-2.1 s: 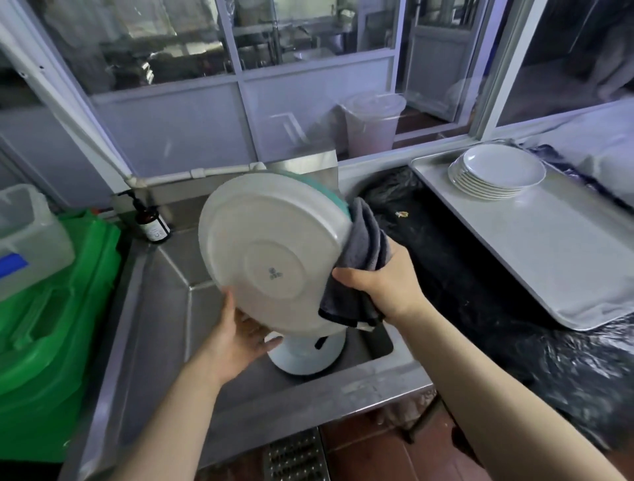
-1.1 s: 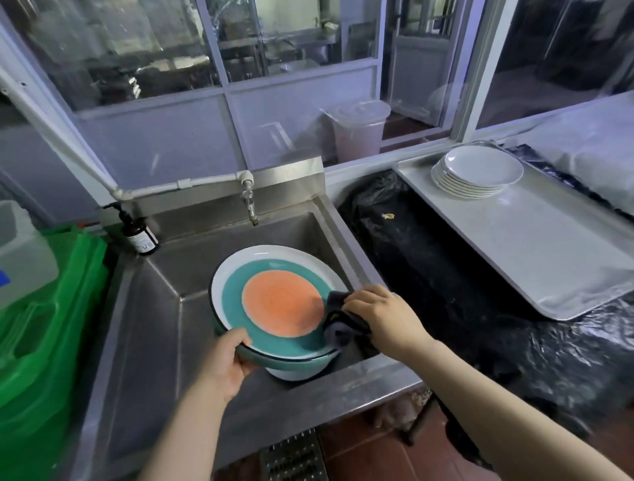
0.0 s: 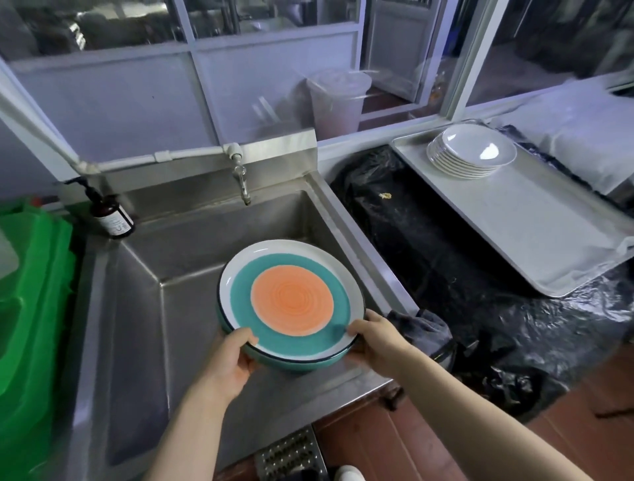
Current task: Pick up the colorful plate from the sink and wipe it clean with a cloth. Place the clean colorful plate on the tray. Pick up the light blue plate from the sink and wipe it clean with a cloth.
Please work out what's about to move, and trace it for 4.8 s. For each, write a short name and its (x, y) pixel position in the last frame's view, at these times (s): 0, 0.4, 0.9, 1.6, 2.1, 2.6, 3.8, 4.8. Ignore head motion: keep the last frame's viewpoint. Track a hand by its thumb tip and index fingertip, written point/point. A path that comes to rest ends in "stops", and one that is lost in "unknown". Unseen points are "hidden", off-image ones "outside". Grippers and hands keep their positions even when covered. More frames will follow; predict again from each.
teal and orange plate: (291, 301) (369, 246) (530, 218) (524, 219) (521, 217) (519, 212) stops
left hand: (256, 338)/(258, 322) (328, 260)/(332, 245) (427, 202)/(427, 193) (418, 201)/(420, 195) (422, 209)/(424, 202) (417, 220)/(421, 212) (210, 331)/(216, 318) (264, 339)/(262, 332)
right hand: (345, 336)/(341, 321) (412, 290)/(415, 273) (558, 250)/(574, 244) (554, 240)/(561, 237) (549, 237)/(549, 239) (552, 241)/(547, 245) (342, 300)/(337, 296) (321, 309)/(324, 307)

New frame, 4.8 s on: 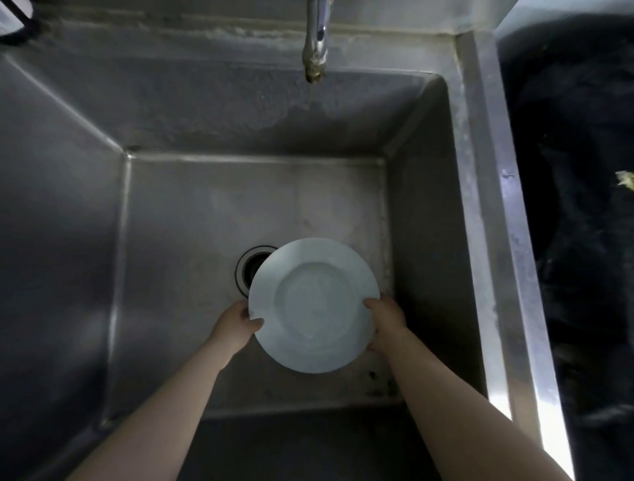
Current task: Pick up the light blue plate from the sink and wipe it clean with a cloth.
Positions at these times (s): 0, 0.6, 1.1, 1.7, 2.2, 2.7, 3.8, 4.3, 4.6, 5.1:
light blue plate: (314, 304) (277, 302) outside hidden hidden hidden hidden hidden hidden hidden
left hand: (263, 320)/(264, 314) (206, 342)/(194, 324) outside unknown
right hand: (363, 305)/(366, 294) (331, 302)/(357, 291) outside unknown

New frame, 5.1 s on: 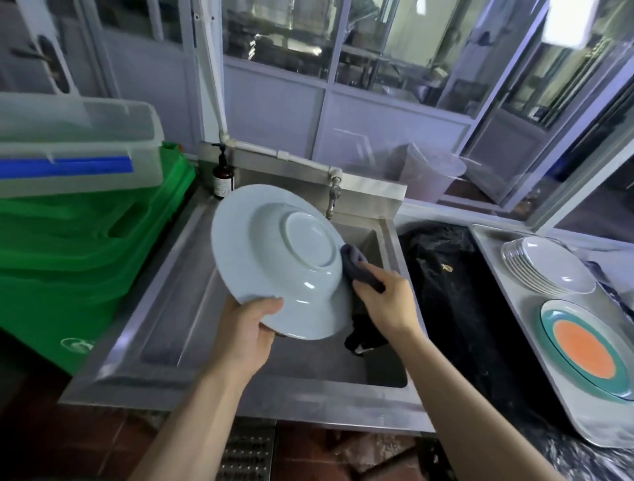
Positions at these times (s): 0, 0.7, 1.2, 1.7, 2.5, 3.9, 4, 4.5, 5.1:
dark gray cloth: (361, 288) (301, 237) (337, 221) (301, 224) (322, 247) (375, 285) (379, 282) (420, 230) (428, 194)
light blue plate: (283, 261) (316, 271) (314, 273) (322, 281) (273, 247) (292, 254) (293, 251) (322, 231) (340, 182)
left hand: (282, 301)/(282, 268) (304, 308)/(315, 274) (303, 313)/(302, 275) (307, 315)/(316, 286) (276, 279)/(271, 244) (279, 298)/(274, 250) (281, 298)/(274, 247) (253, 197)/(269, 198) (304, 170)/(307, 150)
right hand: (356, 281)/(356, 261) (320, 269)/(291, 251) (321, 210)/(318, 190) (300, 246)/(287, 214) (310, 269)/(308, 231) (361, 254)/(351, 249) (364, 253)/(347, 252) (396, 207)/(393, 195) (414, 203)/(435, 152)

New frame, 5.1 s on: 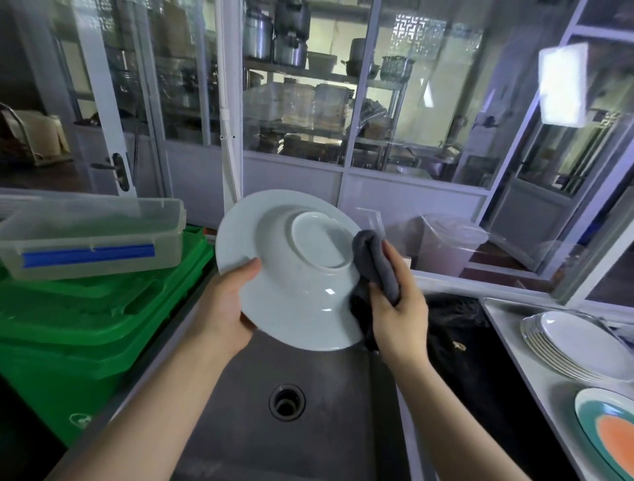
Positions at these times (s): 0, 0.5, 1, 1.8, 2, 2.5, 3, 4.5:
dark gray cloth: (372, 280) (307, 281) (397, 300) (390, 349) (384, 352) (383, 331) (376, 332) (364, 325)
light blue plate: (295, 270) (302, 259) (300, 282) (315, 290) (312, 291) (337, 270) (333, 274) (314, 296)
left hand: (261, 262)/(268, 245) (286, 275)/(285, 256) (275, 285)/(277, 266) (260, 296)/(275, 279) (261, 297)/(273, 280) (285, 272)/(266, 257) (286, 252)/(317, 294) (260, 305)/(286, 273)
right hand: (372, 285)/(382, 241) (313, 304)/(314, 251) (396, 298)/(418, 273) (391, 285)/(361, 282) (377, 299)/(369, 295) (374, 291)/(377, 284) (364, 311)/(365, 289) (390, 357)/(344, 307)

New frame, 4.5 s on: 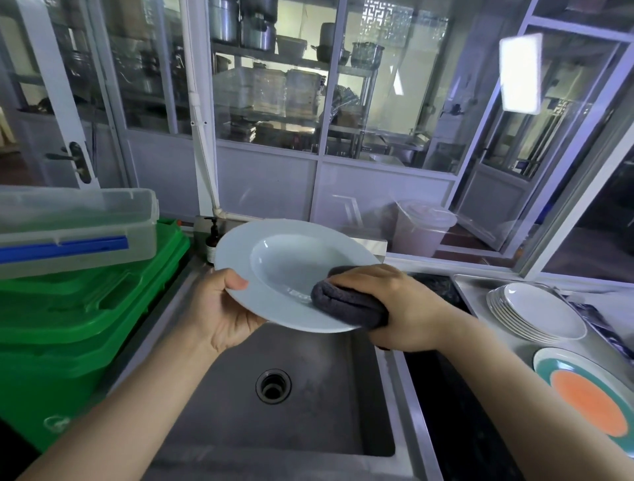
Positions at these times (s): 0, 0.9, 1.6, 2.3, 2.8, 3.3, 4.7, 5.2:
dark gray cloth: (349, 299) (332, 265) (288, 239) (297, 267) (237, 310) (254, 329) (377, 245) (276, 293)
light blue plate: (299, 275) (294, 288) (291, 301) (284, 300) (262, 298) (246, 298) (286, 288) (264, 248)
left hand: (247, 286)/(270, 254) (263, 333)/(281, 290) (244, 347)/(274, 308) (249, 338)/(268, 300) (228, 341)/(251, 293) (232, 333)/(251, 299) (229, 304)/(240, 281) (255, 287)/(266, 266)
right hand: (374, 325)/(328, 283) (331, 260)/(331, 229) (270, 244)/(273, 207) (283, 277)/(282, 239) (240, 316)/(221, 275) (262, 331)/(243, 297) (360, 240)/(370, 223) (278, 322)/(263, 269)

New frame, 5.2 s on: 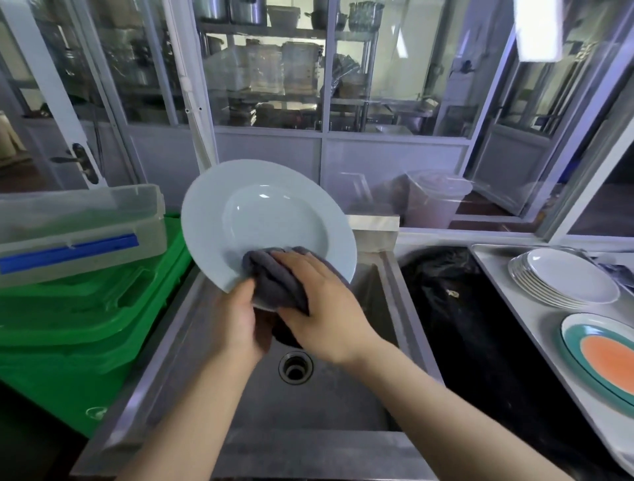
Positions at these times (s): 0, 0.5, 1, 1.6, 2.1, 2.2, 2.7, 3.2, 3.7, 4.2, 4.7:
dark gray cloth: (282, 283) (298, 260) (257, 261) (340, 278) (372, 346) (391, 366) (413, 444) (432, 468) (432, 468) (432, 468) hidden
light blue plate: (268, 235) (297, 263) (321, 287) (273, 277) (290, 313) (299, 322) (348, 346) (404, 350) (464, 339) (599, 359) outside
left hand: (263, 276)/(272, 254) (287, 298)/(285, 273) (293, 320)/(306, 295) (270, 317)/(262, 286) (284, 346)/(281, 317) (290, 353)/(284, 322) (333, 376)/(341, 355) (386, 379)/(392, 360) (445, 354)/(452, 341) (593, 366)/(573, 348) (633, 365)/outside
right hand: (289, 311)/(269, 258) (307, 272)/(284, 227) (286, 279)/(235, 270) (362, 302)/(324, 267) (397, 373)/(366, 331) (415, 391)/(386, 349) (419, 437)/(411, 409) (473, 355)/(462, 357) (504, 350)/(511, 348) outside outside

